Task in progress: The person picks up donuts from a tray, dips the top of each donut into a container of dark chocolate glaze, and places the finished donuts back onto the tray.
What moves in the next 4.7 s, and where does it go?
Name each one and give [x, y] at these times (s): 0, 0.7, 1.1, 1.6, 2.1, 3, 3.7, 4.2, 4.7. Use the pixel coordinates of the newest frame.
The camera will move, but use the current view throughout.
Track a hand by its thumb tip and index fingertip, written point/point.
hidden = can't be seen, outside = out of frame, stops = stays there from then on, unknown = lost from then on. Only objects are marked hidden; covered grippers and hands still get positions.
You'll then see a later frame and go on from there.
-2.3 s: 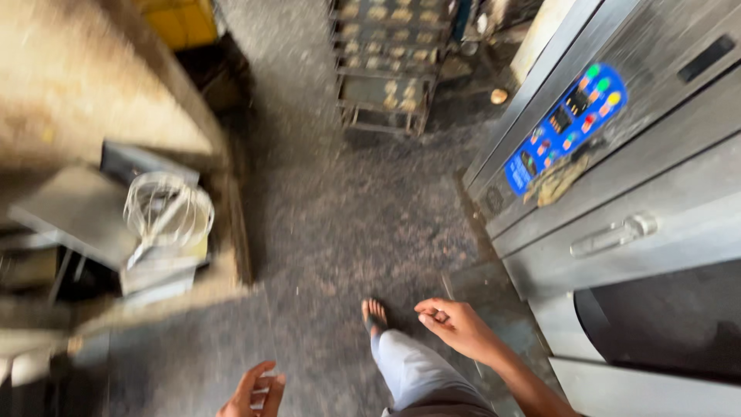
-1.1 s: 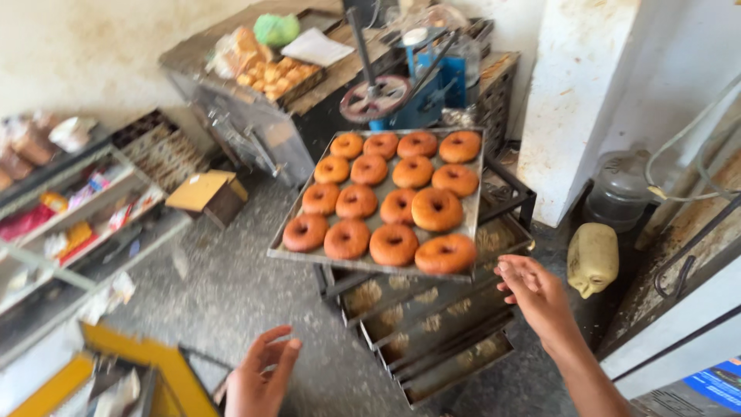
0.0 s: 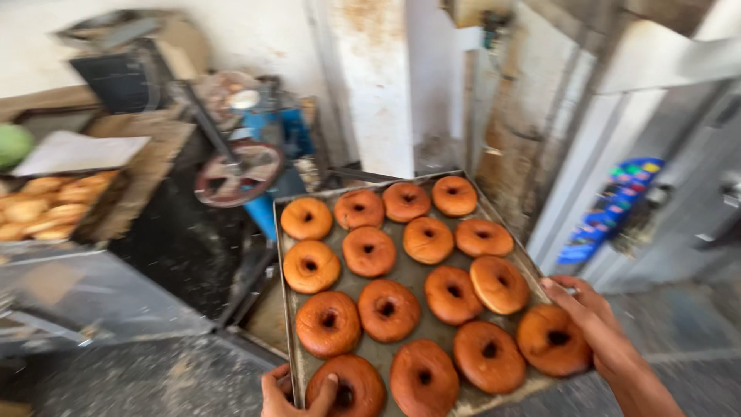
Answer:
metal tray of donuts: [417, 303] [501, 404] outside outside outside outside outside outside outside
ring donut: [345, 389] hidden hidden outside [724, 392] outside hidden hidden outside
ring donut: [328, 323] [395, 357] outside outside outside outside outside outside outside
ring donut: [388, 310] [452, 401] outside outside outside outside outside outside outside
left hand: [332, 374]/[291, 367] [456, 392]/[440, 354] outside outside [708, 355]/[678, 314] outside outside outside outside
right hand: [551, 285]/[551, 284] outside outside outside outside outside outside unknown

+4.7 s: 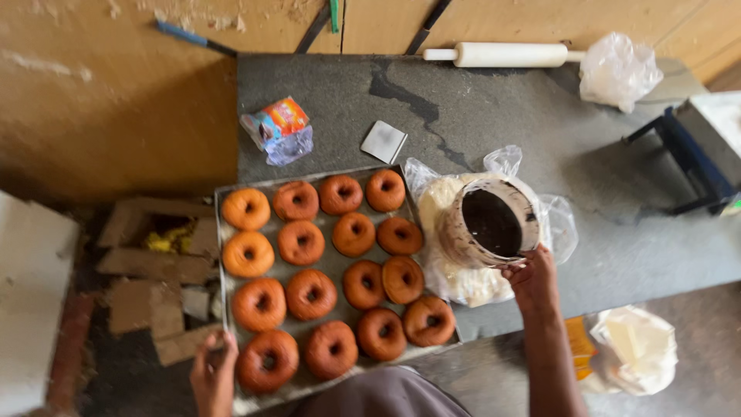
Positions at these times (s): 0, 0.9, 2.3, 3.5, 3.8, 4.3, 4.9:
metal tray of donuts: [332, 281] [314, 275] stops
white tub of chocolate glaze: [491, 222] [474, 230] stops
ring donut: [267, 361] [269, 380] [315, 397] [479, 225] [468, 223] [479, 225] [543, 183]
ring donut: [259, 303] [243, 313] stops
ring donut: [310, 294] [295, 300] stops
left hand: [230, 336]/[227, 333] [291, 336]/[277, 324] [300, 410]/[288, 350] [357, 331]/[349, 314] [349, 335]/[340, 318] [355, 325]/[347, 311] [480, 277]/[445, 214]
right hand: [528, 246]/[523, 237] [563, 241]/[557, 239] outside/[323, 356] [471, 252]/[465, 202] [466, 250]/[461, 203] [472, 241]/[464, 201] [570, 172]/[535, 152]

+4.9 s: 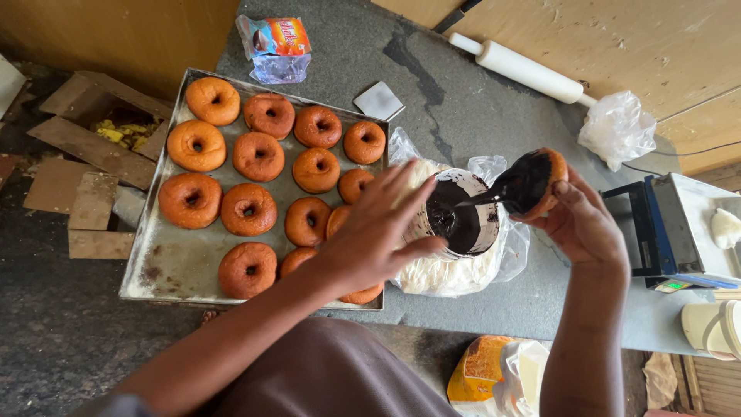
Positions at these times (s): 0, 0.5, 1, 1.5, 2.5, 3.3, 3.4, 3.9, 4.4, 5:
ring donut: [534, 184] [530, 181] [532, 189] [552, 202] [460, 203] [192, 264] stops
ring donut: [190, 200] [190, 200] [190, 200] [190, 200] [190, 200] [190, 200] [190, 200] [213, 214] [210, 206] [196, 179]
left hand: [440, 245]/[430, 176] [552, 229]/[517, 158] [516, 236]/[480, 189] [457, 264]/[450, 205] [272, 253]/[252, 221] [98, 270]/[83, 249] [138, 249]/[125, 224] [177, 220]/[235, 204] [188, 223]/[230, 181] [193, 181]/[184, 167]
right hand: [563, 185]/[537, 158] [559, 175]/[529, 163] [566, 182]/[533, 172] [593, 212]/[556, 183] [495, 206]/[450, 184] [311, 226]/[313, 223] [335, 238]/[334, 237] [378, 333]/[378, 326] [370, 336]/[370, 328] [353, 343]/[355, 333]

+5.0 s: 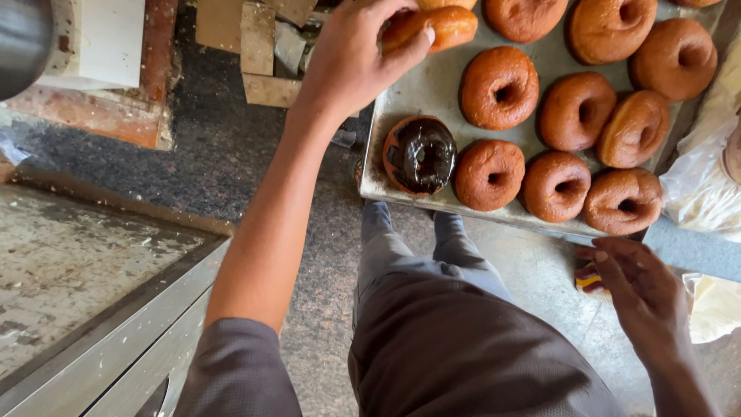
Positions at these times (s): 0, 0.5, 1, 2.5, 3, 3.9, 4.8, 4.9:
ring donut: [431, 30] [486, 76] outside outside outside outside outside outside
left hand: [428, 34]/[412, 10] [448, 88]/[445, 80] outside/[728, 178] outside outside outside outside outside
right hand: [603, 257]/[598, 242] [576, 244]/[606, 195] outside outside outside outside outside outside

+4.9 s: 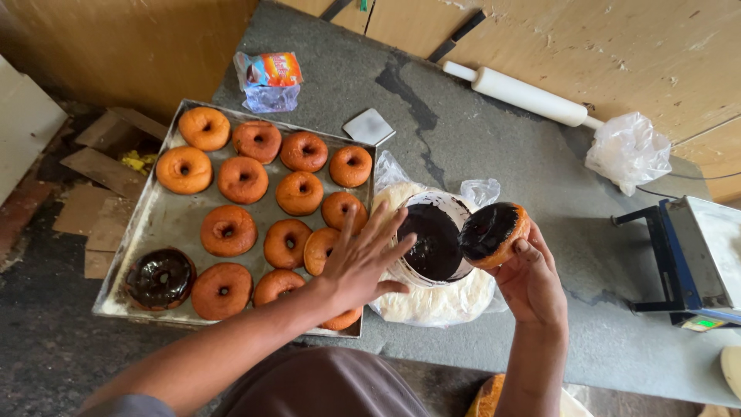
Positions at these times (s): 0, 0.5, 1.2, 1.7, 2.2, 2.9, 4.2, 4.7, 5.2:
ring donut: [494, 234] [499, 230] [505, 224] [486, 221] [488, 226] [505, 257] [372, 226] [201, 217] [191, 230]
left hand: [412, 291]/[417, 231] [493, 282]/[480, 206] [453, 275]/[430, 227] [403, 323]/[407, 265] [466, 282]/[458, 206] [372, 313]/[385, 263] [288, 282]/[325, 249] outside outside
right hand: [520, 238]/[506, 210] [526, 237]/[509, 204] [535, 235]/[510, 210] [520, 232]/[469, 219] [526, 238]/[473, 216] [545, 266]/[510, 222] [411, 227]/[371, 211] [224, 190]/[211, 205] [230, 212]/[231, 200]

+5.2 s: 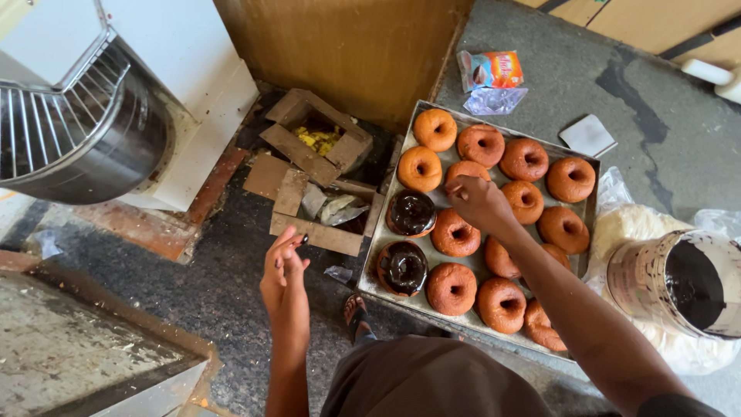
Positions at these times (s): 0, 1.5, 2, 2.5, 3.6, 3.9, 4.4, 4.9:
ring donut: [456, 233] [636, 256] outside [692, 268] [730, 263] outside outside outside
left hand: [288, 248]/[295, 231] [671, 304]/[595, 219] [665, 332]/[599, 229] [616, 306]/[572, 234] [603, 298]/[569, 234] [713, 322]/[691, 236] outside outside
right hand: [451, 196]/[449, 184] [709, 279]/[683, 263] outside [678, 290]/[701, 241] [727, 284]/[731, 236] outside outside outside

